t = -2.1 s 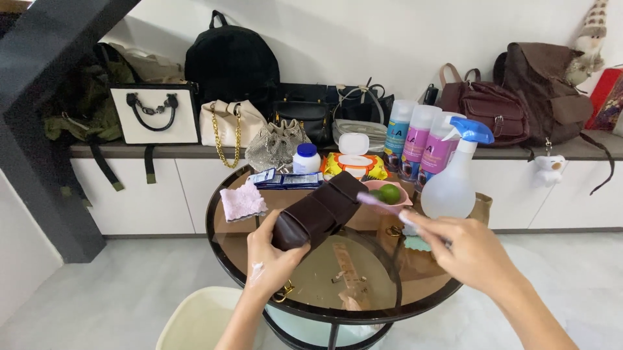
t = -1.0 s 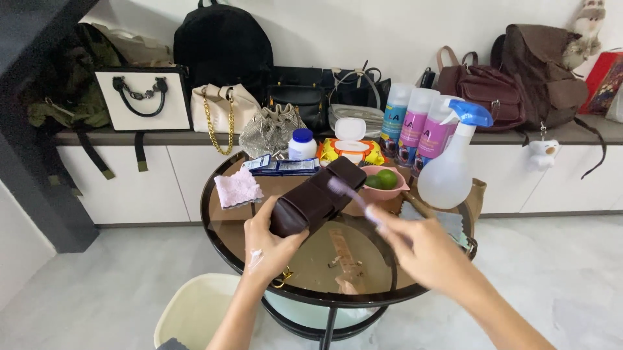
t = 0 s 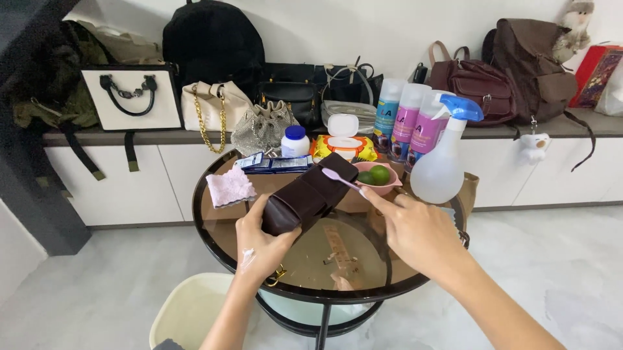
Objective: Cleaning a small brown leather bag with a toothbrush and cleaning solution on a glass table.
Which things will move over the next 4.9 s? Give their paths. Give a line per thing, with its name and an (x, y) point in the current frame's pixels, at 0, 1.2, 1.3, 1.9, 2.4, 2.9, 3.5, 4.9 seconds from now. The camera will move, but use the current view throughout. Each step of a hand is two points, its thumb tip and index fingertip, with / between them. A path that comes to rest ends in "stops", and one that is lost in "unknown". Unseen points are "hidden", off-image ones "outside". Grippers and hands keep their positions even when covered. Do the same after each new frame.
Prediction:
small dark brown leather bag: (310, 195) (316, 200) (316, 199) (315, 197) (312, 195) (308, 197) (293, 194) (318, 198)
purple toothbrush: (360, 190) (385, 178) (379, 179) (396, 176) (373, 196) (388, 183) (318, 197) (388, 173)
left hand: (295, 230)/(288, 203) (302, 230)/(295, 213) (300, 231)/(294, 211) (297, 233)/(292, 205) (296, 229)/(289, 204) (294, 224)/(284, 204) (283, 192)/(271, 198) (322, 239)/(293, 188)
right hand: (392, 214)/(367, 195) (402, 201)/(380, 174) (395, 207)/(378, 180) (415, 203)/(396, 181) (395, 225)/(376, 204) (406, 215)/(385, 188) (339, 229)/(322, 210) (379, 179)/(376, 180)

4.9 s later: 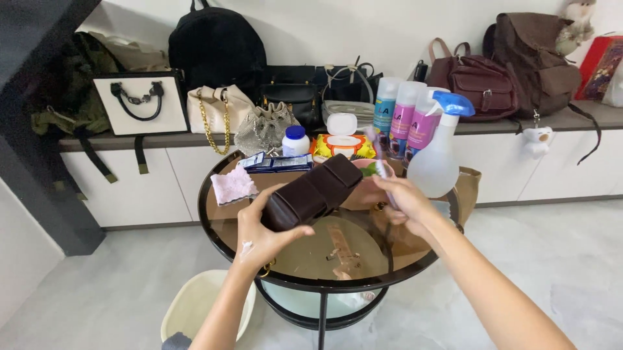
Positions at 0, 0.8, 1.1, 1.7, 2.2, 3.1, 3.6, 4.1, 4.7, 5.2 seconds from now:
small dark brown leather bag: (312, 194) (319, 194) (328, 196) (313, 209) (315, 212) (306, 201) (313, 209) (325, 189) (314, 189) (318, 189)
purple toothbrush: (382, 170) (376, 156) (376, 130) (352, 164) (369, 186) (336, 244) (398, 195) (386, 205) (374, 191) (367, 193)
left hand: (316, 233)/(288, 186) (300, 183)/(315, 162) (290, 153)/(290, 131) (296, 174)/(316, 155) (345, 178)/(324, 173) (362, 179)/(333, 171) (363, 202)/(335, 177) (328, 148)/(319, 154) (318, 150)/(311, 152) (319, 150)/(314, 150)
right hand: (373, 175)/(371, 177) (367, 152)/(368, 171) (357, 142)/(352, 161) (335, 215)/(333, 210) (357, 200)/(355, 178) (373, 257)/(338, 237) (404, 220)/(398, 191) (397, 227)/(389, 197) (402, 211)/(379, 198) (407, 214)/(373, 196)

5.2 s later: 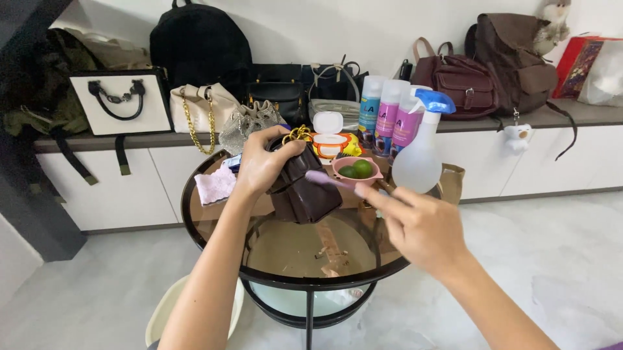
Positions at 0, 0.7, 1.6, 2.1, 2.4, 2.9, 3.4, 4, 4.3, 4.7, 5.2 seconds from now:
small dark brown leather bag: (304, 185) (305, 184) (308, 188) (304, 186) (303, 189) (296, 185) (296, 186) (291, 189) stops
purple toothbrush: (352, 188) (350, 185) (339, 197) (382, 157) (353, 170) (356, 164) (342, 174) (350, 177) (354, 179) (360, 207) (349, 181)
left hand: (305, 145)/(300, 146) (310, 150)/(303, 149) (313, 148)/(307, 152) (306, 148)/(301, 147) (307, 151)/(304, 149) (301, 148)/(298, 147) (302, 151)/(300, 149) (294, 156)/(295, 153) stops
right hand: (392, 208)/(359, 190) (383, 191)/(353, 184) (370, 187)/(336, 190) (401, 159)/(385, 153) (370, 175)/(357, 169) (370, 169)/(357, 162) (363, 177)/(344, 172) (367, 177)/(347, 168) (371, 181)/(352, 176) (376, 206)/(360, 202) (363, 190)/(349, 176)

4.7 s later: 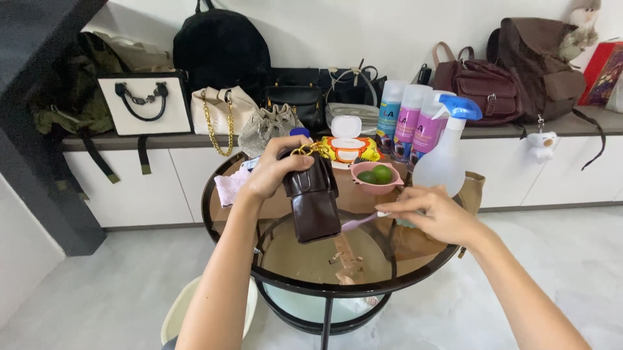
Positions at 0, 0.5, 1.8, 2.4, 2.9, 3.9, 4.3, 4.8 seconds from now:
small dark brown leather bag: (312, 196) (314, 198) (313, 196) (316, 187) stops
purple toothbrush: (382, 214) (372, 188) (375, 190) (392, 193) (372, 193) (372, 206) (368, 210) (393, 190)
left hand: (317, 163)/(318, 152) (316, 164)/(317, 157) (313, 162)/(312, 158) (320, 153)/(316, 151) (320, 152)/(317, 152) (321, 151)/(318, 152) (316, 151)/(313, 152) (311, 148)/(309, 150)
right hand: (398, 213)/(382, 209) (386, 197)/(373, 183) (396, 202)/(376, 190) (406, 208)/(391, 191) (400, 189)/(378, 187) (398, 203)/(377, 204) (396, 206)/(377, 201) (412, 197)/(395, 191)

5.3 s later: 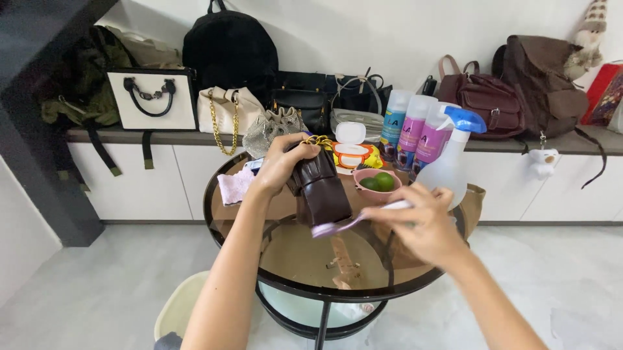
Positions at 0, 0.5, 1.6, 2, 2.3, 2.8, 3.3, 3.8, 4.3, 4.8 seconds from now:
small dark brown leather bag: (319, 186) (315, 179) (330, 187) (335, 188) (334, 184) (326, 177) (329, 174) (326, 175) (331, 177) (336, 181)
purple toothbrush: (362, 217) (411, 178) (364, 202) (371, 179) (387, 195) (396, 198) (367, 210) (381, 200) (412, 184) (402, 173)
left hand: (324, 151)/(319, 154) (307, 142)/(296, 154) (337, 149)/(333, 157) (345, 150)/(337, 155) (347, 143)/(334, 139) (334, 118)/(320, 145) (327, 117)/(315, 143) (327, 117)/(301, 126) (341, 120)/(315, 128) (355, 126)/(335, 143)
right hand: (385, 218)/(365, 212) (424, 185)/(416, 175) (398, 205)/(363, 201) (404, 174)/(368, 173) (424, 201)/(389, 192) (426, 216)/(401, 204) (396, 223)/(369, 216) (413, 219)/(386, 202) (452, 189)/(415, 184) (447, 176)/(407, 170)

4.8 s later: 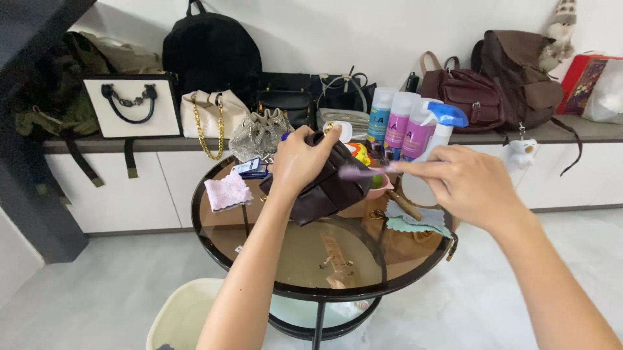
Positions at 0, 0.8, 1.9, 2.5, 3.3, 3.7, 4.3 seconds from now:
small dark brown leather bag: (323, 181) (325, 182) (324, 180) (314, 176) (321, 178) (319, 193) (307, 210)
purple toothbrush: (387, 170) (394, 199) (403, 196) (340, 196) (356, 202) (381, 208) (348, 203)
left hand: (339, 126)/(320, 143) (345, 130)/(326, 147) (345, 125)/(319, 144) (307, 112)/(290, 133) (322, 121)/(310, 147) (323, 151)/(328, 154) (306, 143)/(330, 169)
right hand: (431, 171)/(393, 166) (433, 203)/(398, 197) (424, 227)/(408, 204) (361, 227)/(346, 205) (374, 234)/(358, 206) (402, 223)/(385, 208) (382, 206)/(354, 203)

